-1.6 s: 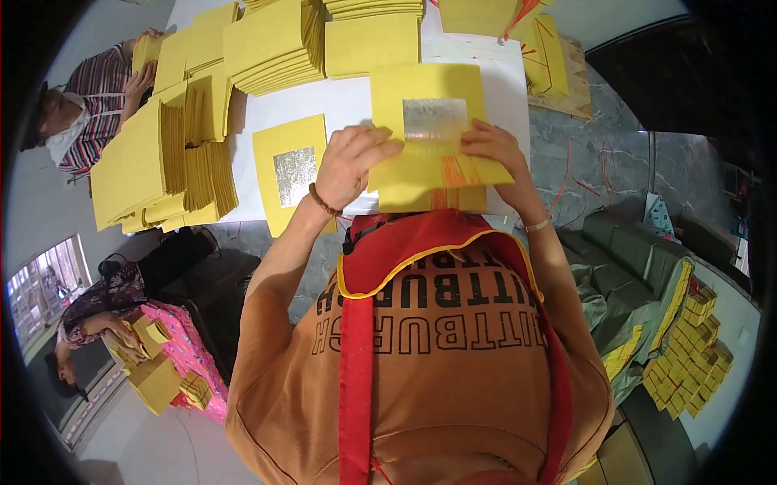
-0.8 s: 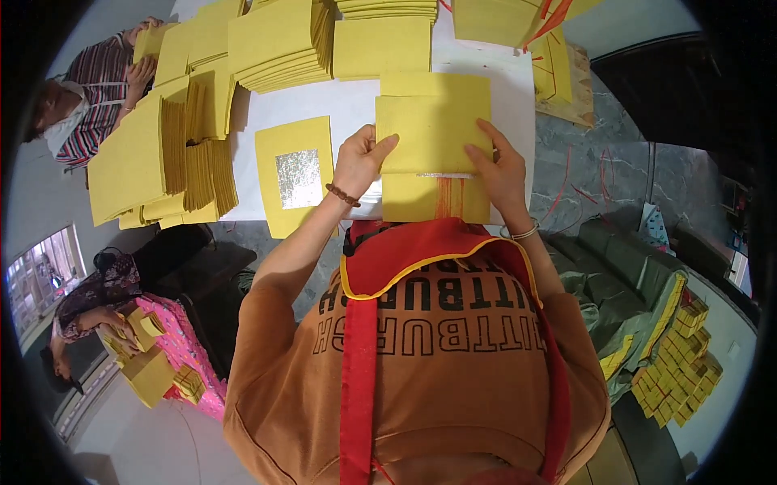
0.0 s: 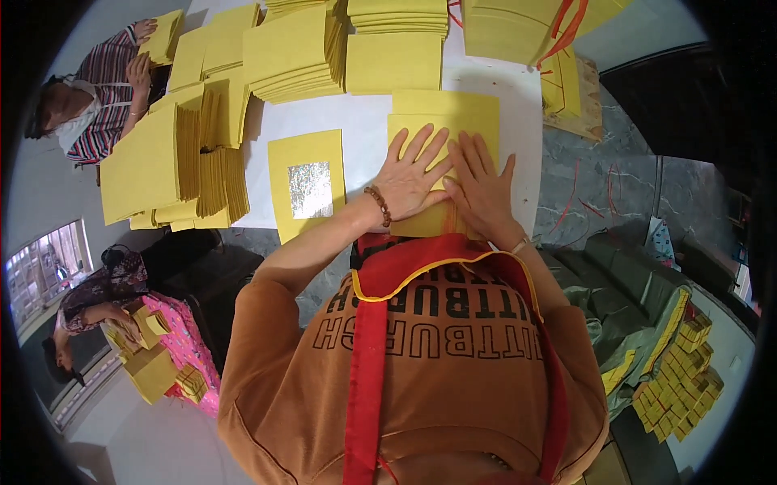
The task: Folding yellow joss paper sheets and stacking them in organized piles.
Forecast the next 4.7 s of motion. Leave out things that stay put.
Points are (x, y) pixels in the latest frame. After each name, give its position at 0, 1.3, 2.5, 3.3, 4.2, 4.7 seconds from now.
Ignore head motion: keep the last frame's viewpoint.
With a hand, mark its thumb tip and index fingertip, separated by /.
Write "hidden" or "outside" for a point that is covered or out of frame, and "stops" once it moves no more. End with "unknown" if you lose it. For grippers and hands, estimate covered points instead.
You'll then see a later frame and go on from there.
yellow joss paper sheets with silver foil: (443, 155) (398, 67) (391, 61) stops
left hand: (446, 193)/(452, 151) (388, 87)/(408, 57) (371, 105)/(384, 80) (417, 201)/(415, 198) (407, 182)/(412, 186) (406, 181)/(411, 185)
right hand: (449, 181)/(458, 142) (491, 173)/(496, 149) (488, 176)/(490, 155) (501, 162)/(480, 160) (484, 189)/(479, 159) (480, 201)/(478, 156)

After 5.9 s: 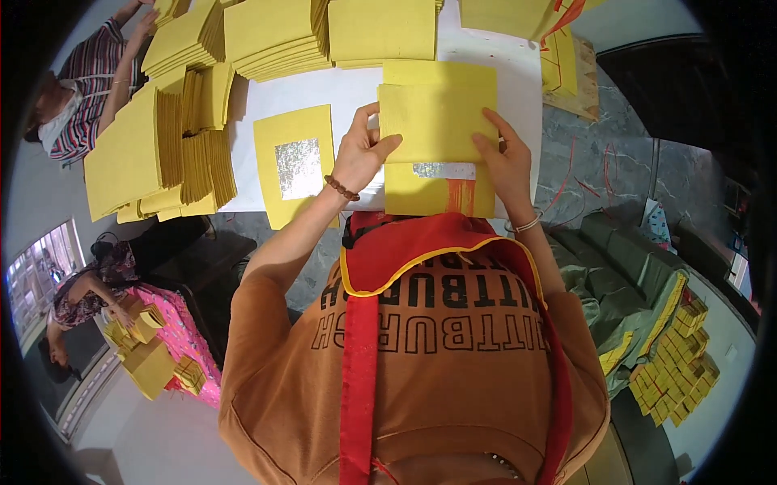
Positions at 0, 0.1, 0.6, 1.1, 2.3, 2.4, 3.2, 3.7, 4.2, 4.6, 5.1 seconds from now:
yellow joss paper sheets with silver foil: (438, 122) (436, 123) (436, 124) (439, 122) (388, 39) (388, 39) (381, 33) stops
left hand: (397, 138)/(386, 112) (396, 136)/(382, 107) (445, 167)/(448, 119) (435, 163)/(453, 121) (384, 67)/(404, 32) (384, 66)/(404, 33) (402, 145)/(414, 119) (412, 202)/(428, 182) (415, 192)/(421, 180) (412, 177)/(402, 133) (393, 140)/(377, 113)
right hand: (475, 138)/(482, 114) (475, 137)/(482, 114) (466, 140)/(481, 105) (459, 147)/(465, 104) (500, 128)/(497, 114) (499, 128)/(495, 114) (463, 157)/(461, 139) (496, 124)/(472, 126) (512, 126)/(487, 113) (524, 156)/(520, 124) (520, 151)/(500, 123)

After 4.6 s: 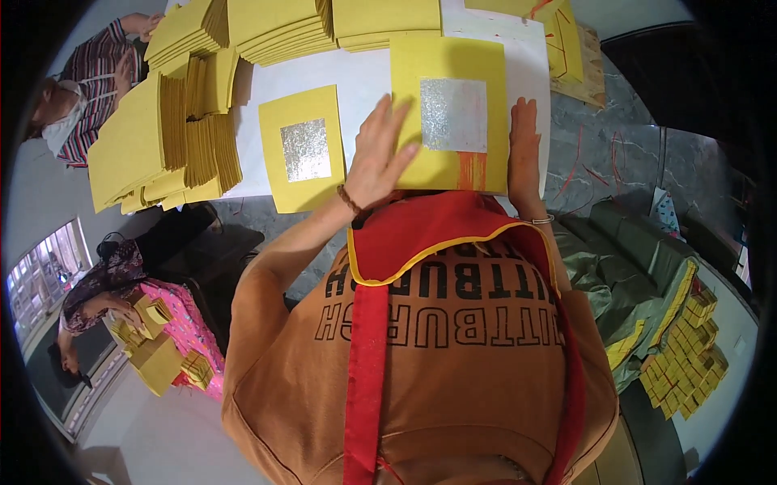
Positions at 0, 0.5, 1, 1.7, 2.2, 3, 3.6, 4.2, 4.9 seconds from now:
left hand: (422, 152)/(409, 109) (401, 116)/(383, 93) (412, 136)/(389, 93) (428, 173)/(436, 164) (425, 188)/(450, 177) (430, 184)/(454, 166) (422, 186)/(449, 162) (423, 187)/(453, 161) (420, 176)/(436, 164)
right hand: (534, 130)/(528, 102) (530, 127)/(508, 101) (515, 132)/(503, 100) (498, 124)/(478, 127) (506, 118)/(481, 126) (512, 117)/(482, 124) (512, 116)/(482, 122) (481, 191)/(502, 126) (486, 189)/(503, 124)

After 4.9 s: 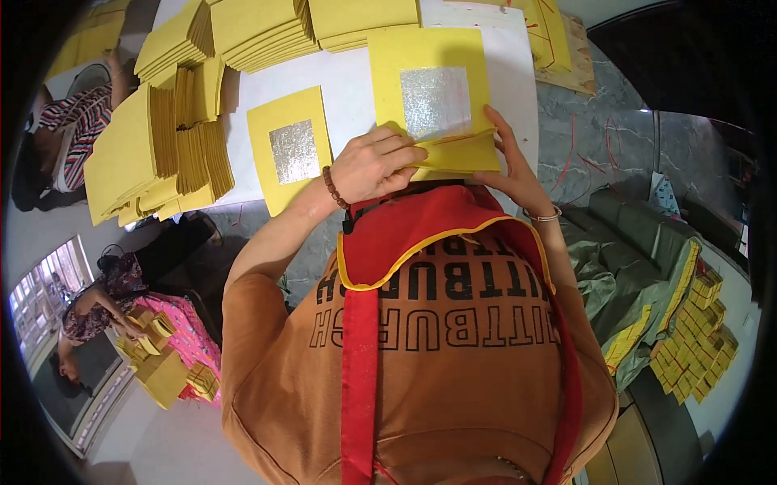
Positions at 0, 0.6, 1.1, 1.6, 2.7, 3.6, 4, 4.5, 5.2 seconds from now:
left hand: (408, 167)/(422, 154) (405, 163)/(406, 160) (403, 156)/(406, 152) (401, 155)/(402, 153) (385, 133)/(396, 109) (393, 125)/(392, 118) (392, 110)/(390, 105) (427, 112)/(424, 68) (430, 142)/(440, 95)
right hand: (475, 176)/(488, 109) (474, 175)/(488, 108) (474, 178)/(486, 111) (475, 177)/(482, 110) (470, 136)/(466, 120) (465, 126)/(461, 110) (466, 115)/(468, 97) (463, 113)/(467, 93) (440, 128)/(450, 87)

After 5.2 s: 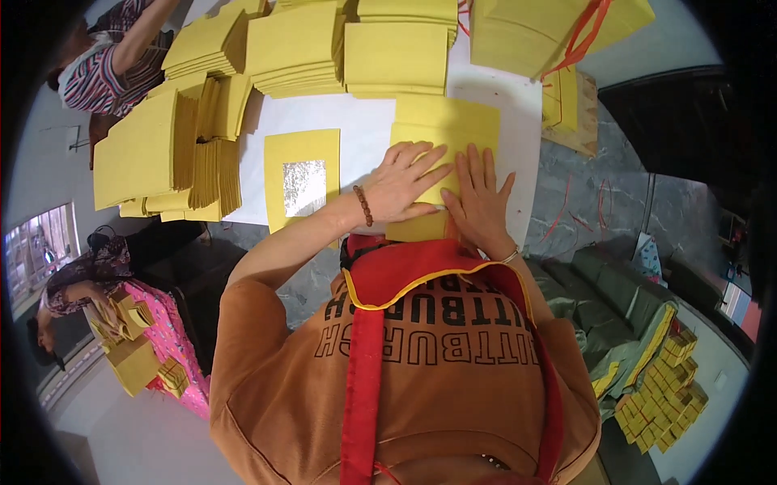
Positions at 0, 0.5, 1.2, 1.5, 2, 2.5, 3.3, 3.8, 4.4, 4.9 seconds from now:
yellow joss paper sheets with silver foil: (444, 165) (455, 119) (399, 66) (398, 62) (399, 68) (396, 62) stops
left hand: (433, 207)/(450, 165) (406, 144)/(439, 107) (388, 88)/(409, 57) (393, 85)/(412, 59) (390, 100)/(415, 76) (371, 97)/(376, 77) (405, 232)/(427, 214) (409, 218)/(408, 214) (399, 195)/(401, 197) (406, 198)/(416, 172)
right hand: (444, 194)/(459, 157) (534, 184)/(534, 166) (506, 183)/(504, 170) (504, 185)/(502, 171) (502, 185)/(500, 171) (477, 197)/(482, 172) (478, 186)/(474, 176) (485, 182)/(473, 178) (482, 197)/(478, 177) (478, 196)/(475, 185)

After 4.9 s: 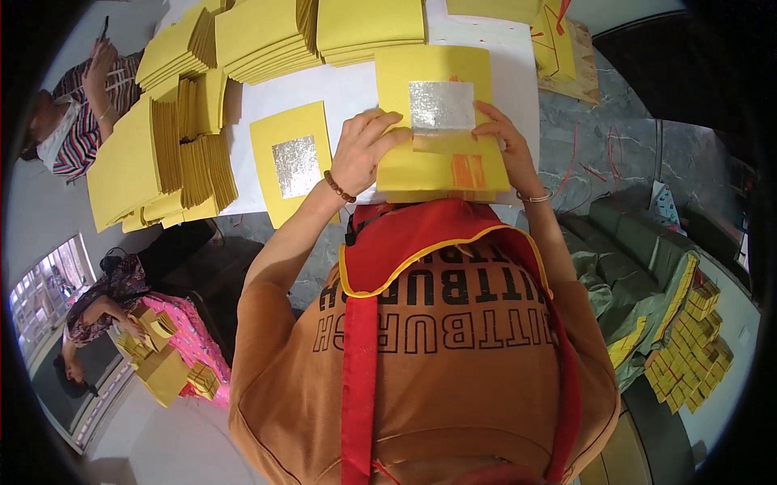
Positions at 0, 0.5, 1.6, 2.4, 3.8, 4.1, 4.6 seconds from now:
yellow joss paper sheets with silver foil: (437, 121) (441, 94) (436, 83) (436, 84) (371, 24) stops
left hand: (401, 157)/(407, 128) (398, 110)/(394, 106) (426, 92)/(421, 58) (432, 106)/(446, 75) (369, 60)/(391, 16) (382, 94)/(397, 70) (409, 202)/(427, 167)
right hand: (478, 146)/(474, 134) (474, 125)/(476, 102) (473, 93)/(477, 76) (489, 104)/(495, 71) (485, 116)/(485, 106) (478, 132)/(480, 119) (465, 137)/(463, 124)

